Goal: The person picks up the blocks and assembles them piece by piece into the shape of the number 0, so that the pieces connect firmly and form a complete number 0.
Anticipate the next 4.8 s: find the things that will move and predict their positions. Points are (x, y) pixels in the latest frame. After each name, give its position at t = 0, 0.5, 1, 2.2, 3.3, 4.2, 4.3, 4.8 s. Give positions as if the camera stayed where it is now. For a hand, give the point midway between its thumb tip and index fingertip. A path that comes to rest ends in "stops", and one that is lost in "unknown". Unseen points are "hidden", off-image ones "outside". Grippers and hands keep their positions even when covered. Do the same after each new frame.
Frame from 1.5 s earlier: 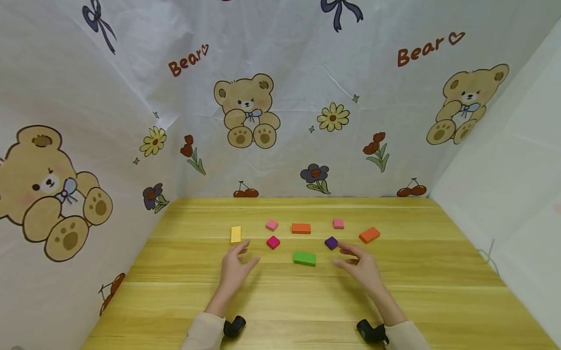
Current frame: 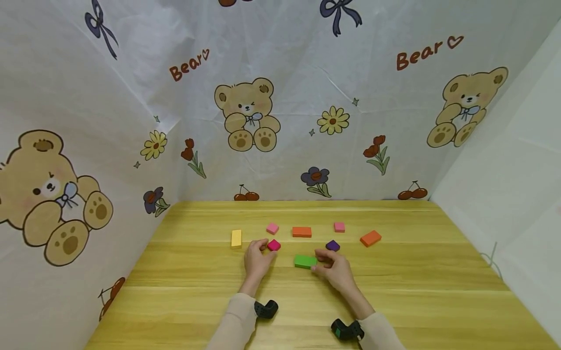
green rectangular block: (305, 262) (305, 262) (306, 262) (306, 269) (306, 299) (304, 312) stops
magenta square block: (273, 245) (274, 246) (273, 245) (268, 269) (270, 290) (274, 301) (274, 302) (277, 305)
left hand: (276, 247) (277, 248) (276, 247) (271, 272) (273, 294) (277, 306) (278, 307) (281, 311)
right hand: (317, 261) (317, 262) (317, 263) (317, 271) (317, 301) (316, 313) stops

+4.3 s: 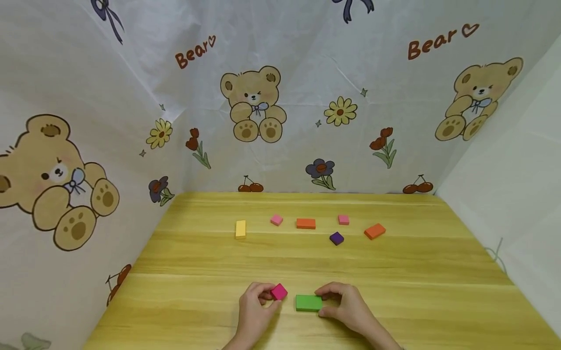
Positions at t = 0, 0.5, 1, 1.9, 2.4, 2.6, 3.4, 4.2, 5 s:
purple square block: (337, 238) (337, 238) (337, 238) (337, 238) (337, 238) (337, 238) (337, 238) (338, 241) (345, 265)
right hand: (319, 305) (319, 306) (319, 306) (318, 306) (328, 291) (339, 271) (343, 237) (344, 242) (350, 268)

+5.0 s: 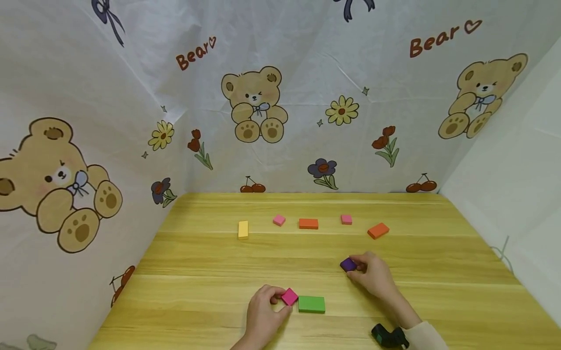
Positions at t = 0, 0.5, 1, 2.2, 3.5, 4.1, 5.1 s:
purple square block: (348, 265) (341, 286) (337, 297) (333, 299) stops
right hand: (353, 268) (346, 289) (340, 300) (336, 302) (389, 230) stops

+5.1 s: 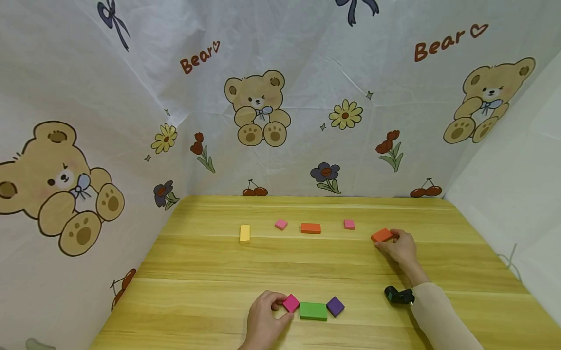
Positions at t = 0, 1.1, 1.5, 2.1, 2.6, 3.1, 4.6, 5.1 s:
orange rectangular block: (381, 235) (353, 261) (340, 276) (337, 282) stops
right hand: (390, 238) (359, 262) (346, 277) (343, 284) (343, 285) (343, 286) (337, 291) unknown

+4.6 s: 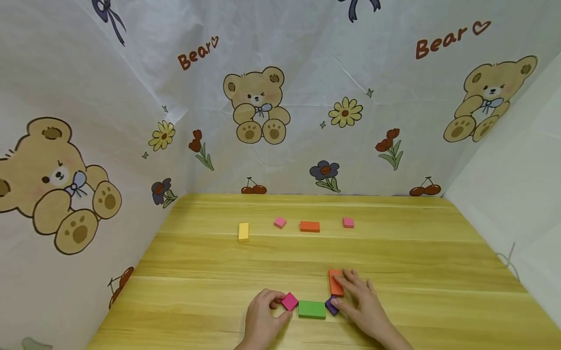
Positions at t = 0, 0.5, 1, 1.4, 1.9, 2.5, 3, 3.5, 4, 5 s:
yellow rectangular block: (243, 231) (243, 231) (243, 231) (243, 231) (244, 232) (246, 233) (261, 246) (276, 261) (284, 276) (285, 279)
left hand: (293, 308) (294, 305) (250, 242) (243, 233) (243, 234) (246, 236) (260, 247) (277, 265) (284, 278) (285, 281)

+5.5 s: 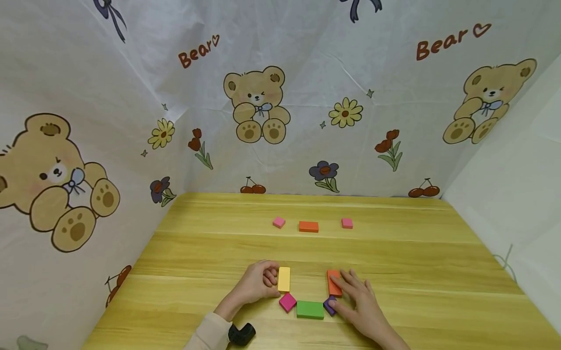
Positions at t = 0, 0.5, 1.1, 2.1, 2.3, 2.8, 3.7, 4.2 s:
left hand: (284, 282) (283, 281) (290, 284) (292, 290) stops

